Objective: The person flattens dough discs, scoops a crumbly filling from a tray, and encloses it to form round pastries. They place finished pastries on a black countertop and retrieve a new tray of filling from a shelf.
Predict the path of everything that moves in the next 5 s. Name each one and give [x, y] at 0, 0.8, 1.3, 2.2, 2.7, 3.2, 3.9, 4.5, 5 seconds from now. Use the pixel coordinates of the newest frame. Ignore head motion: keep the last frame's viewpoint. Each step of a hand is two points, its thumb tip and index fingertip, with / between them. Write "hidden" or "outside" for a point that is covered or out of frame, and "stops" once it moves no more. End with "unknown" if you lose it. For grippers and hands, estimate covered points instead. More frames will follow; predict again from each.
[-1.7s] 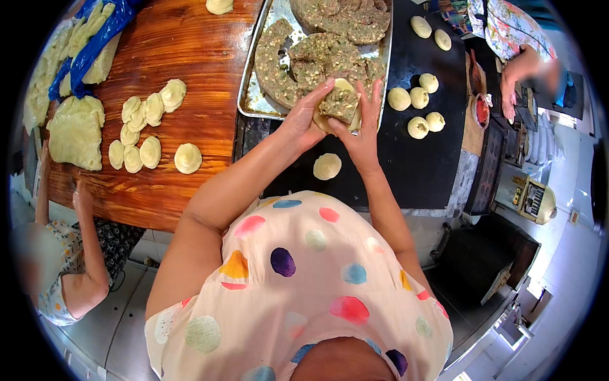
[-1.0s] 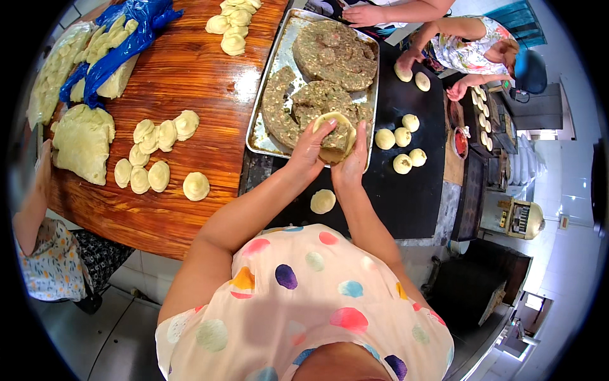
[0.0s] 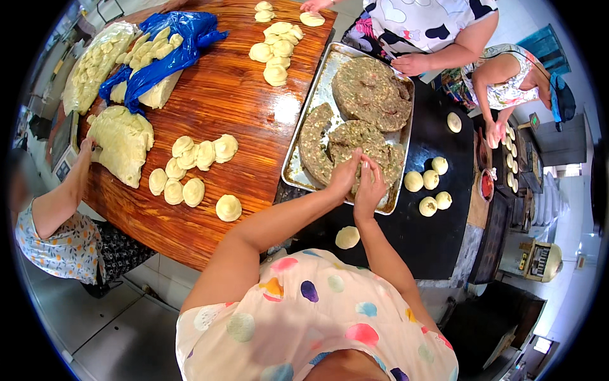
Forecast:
round filled dough pastry: [358, 174] [348, 158] [372, 162] [354, 172] [349, 160] [351, 163] [361, 159] [361, 159] [358, 154]
left hand: [356, 147]/[364, 159] [344, 128]/[355, 141] [353, 133]/[355, 132] [352, 155]/[356, 159] [340, 141]/[339, 139] [344, 139]/[353, 144] [357, 140]/[365, 142] [348, 138]/[366, 144] [357, 131]/[361, 130]
right hand: [367, 162]/[362, 157] [368, 140]/[351, 136] [397, 150]/[375, 141] [375, 156]/[362, 154] [365, 149]/[354, 144] [374, 153]/[364, 142] [370, 146]/[367, 135] [386, 144]/[364, 140] [339, 169]/[373, 134]

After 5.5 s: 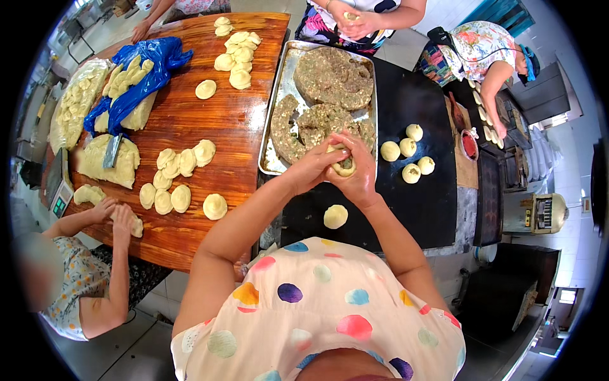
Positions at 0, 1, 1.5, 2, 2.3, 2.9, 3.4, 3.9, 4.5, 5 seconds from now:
round filled dough pastry: [342, 160] [375, 176] [344, 182] [368, 183] [358, 183] [366, 184] [405, 138] [397, 141] stops
pale dough disc: [335, 216] [335, 216] [335, 216] [335, 216] [335, 216] [335, 216] [335, 216] [332, 223] [383, 213] [383, 219]
left hand: [346, 150]/[348, 138] [338, 139]/[359, 141] [315, 161]/[330, 154] [318, 146]/[353, 139] [324, 156]/[343, 156] [338, 152]/[357, 157] [346, 182]/[345, 184] [333, 228]/[321, 219] [373, 207]/[367, 206] [341, 206]/[342, 208]
right hand: [329, 166]/[336, 136] [363, 165]/[367, 158] [338, 166]/[341, 152] [368, 164]/[357, 166] [361, 185]/[353, 153] [376, 168]/[362, 166] [416, 130]/[403, 128] [404, 172]/[400, 167] [402, 201]/[405, 199] [382, 194]/[397, 185]

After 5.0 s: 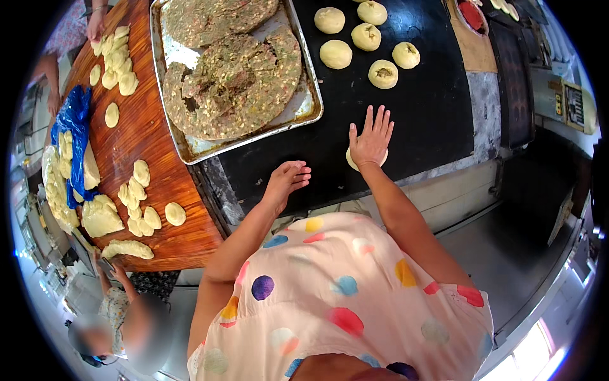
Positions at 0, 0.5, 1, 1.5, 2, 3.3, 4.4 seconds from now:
pale dough disc: [365, 156] [368, 147] [364, 144] [368, 143] [319, 175] [246, 162] [260, 145]
lump of crumbly filling: hidden hidden hidden hidden hidden [246, 128] [267, 141]
left hand: [300, 166]/[305, 165] [310, 168]/[317, 169] [347, 189]/[342, 159] [360, 183]/[357, 148] [311, 169]/[324, 164] [223, 153]/[238, 138] [257, 135]/[256, 116]
right hand: [354, 125]/[372, 107] [356, 107]/[378, 93] [363, 131]/[381, 112] [385, 148]/[397, 140] [321, 188]/[326, 180] [255, 150]/[239, 111] [277, 117]/[271, 101]

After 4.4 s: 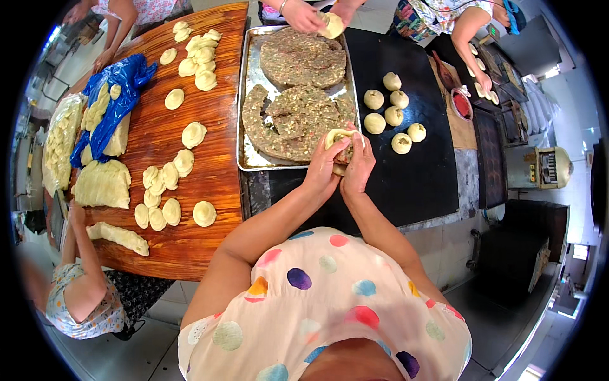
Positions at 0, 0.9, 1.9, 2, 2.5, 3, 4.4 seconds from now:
pale dough disc: [341, 150] [323, 150] [313, 147] [317, 149] [307, 155] [315, 154] [317, 159]
lump of crumbly filling: [344, 150] hidden hidden [318, 146] [306, 151] [315, 153] [318, 156]
left hand: [345, 139]/[341, 130] [313, 129]/[328, 137] [315, 134]/[321, 134] [293, 123]/[312, 122] [295, 124]/[316, 132] [301, 135]/[319, 135] [310, 135]/[321, 132]
right hand: [358, 134]/[351, 126] [325, 133]/[317, 133] [323, 133]/[314, 130] [341, 127]/[320, 122] [341, 128]/[314, 122] [327, 138]/[319, 133] [300, 179]/[326, 123]

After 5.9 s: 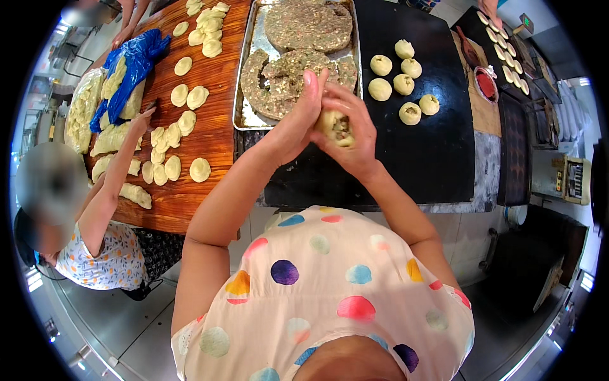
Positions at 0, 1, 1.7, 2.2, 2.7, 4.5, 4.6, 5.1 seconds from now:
pale dough disc: [336, 129] [365, 149] [363, 148] [364, 154] [453, 85] [431, 84] stops
pale dough disc: [197, 97] [197, 97] [197, 97] [197, 97] [197, 97] [220, 113] [258, 125] [385, 164]
pale dough disc: [179, 95] [179, 95] [179, 95] [179, 95] [179, 95] [175, 107] [188, 118] [313, 153]
lump of crumbly filling: [341, 129] [376, 145] hidden hidden hidden hidden hidden hidden
left hand: [302, 68]/[334, 76] [340, 96]/[374, 111] [352, 99]/[372, 114] [355, 124]/[365, 133] [310, 147]/[317, 151] [178, 108]/[185, 106] [194, 116]/[203, 115] [313, 158]/[308, 148]
right hand: [314, 132]/[326, 106] [355, 138]/[355, 123] [353, 147]/[354, 109] [372, 140]/[364, 134] [451, 82]/[453, 83] [219, 107]/[229, 103] [262, 118]/[268, 110] [398, 146]/[405, 147]

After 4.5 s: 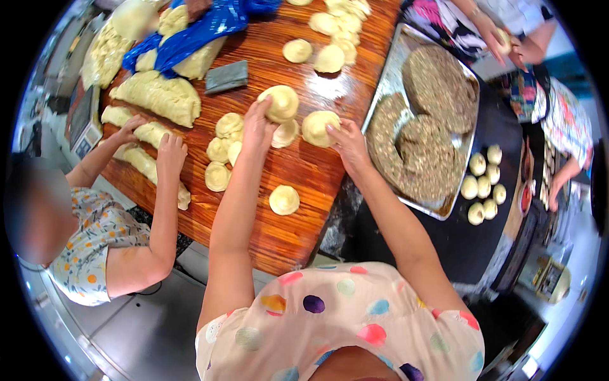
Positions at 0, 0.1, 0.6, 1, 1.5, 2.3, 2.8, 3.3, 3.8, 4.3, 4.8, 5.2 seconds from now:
pale dough disc: [321, 129] [369, 169] [434, 226] [434, 226] [436, 220] [431, 217] [437, 232] [340, 197] [333, 200] [367, 182] [429, 180] [442, 175]
pale dough disc: [279, 103] [309, 136] [401, 212] [398, 217] stops
lump of crumbly filling: hidden hidden hidden hidden hidden hidden hidden hidden [406, 159] [413, 162] [438, 179] [449, 177]
left hand: [266, 97]/[272, 96] [298, 125]/[302, 124] [390, 209]/[387, 196] [374, 203]/[369, 193] [385, 217]/[382, 209] [394, 228]/[392, 224] [410, 231]/[407, 229] [337, 193]/[343, 187] [330, 193]/[336, 188] [371, 175]/[374, 171] [431, 161]/[435, 162] [454, 161]/[453, 161]
right hand: [329, 125]/[335, 120] [385, 170]/[383, 155] [451, 215]/[453, 215] [443, 203]/[457, 204] [446, 194]/[461, 195] [442, 220]/[452, 216] [437, 232]/[442, 231] [415, 151]/[419, 145] [397, 165]/[412, 147] [409, 167]/[416, 153] [445, 191]/[456, 166] [468, 171]/[455, 158]

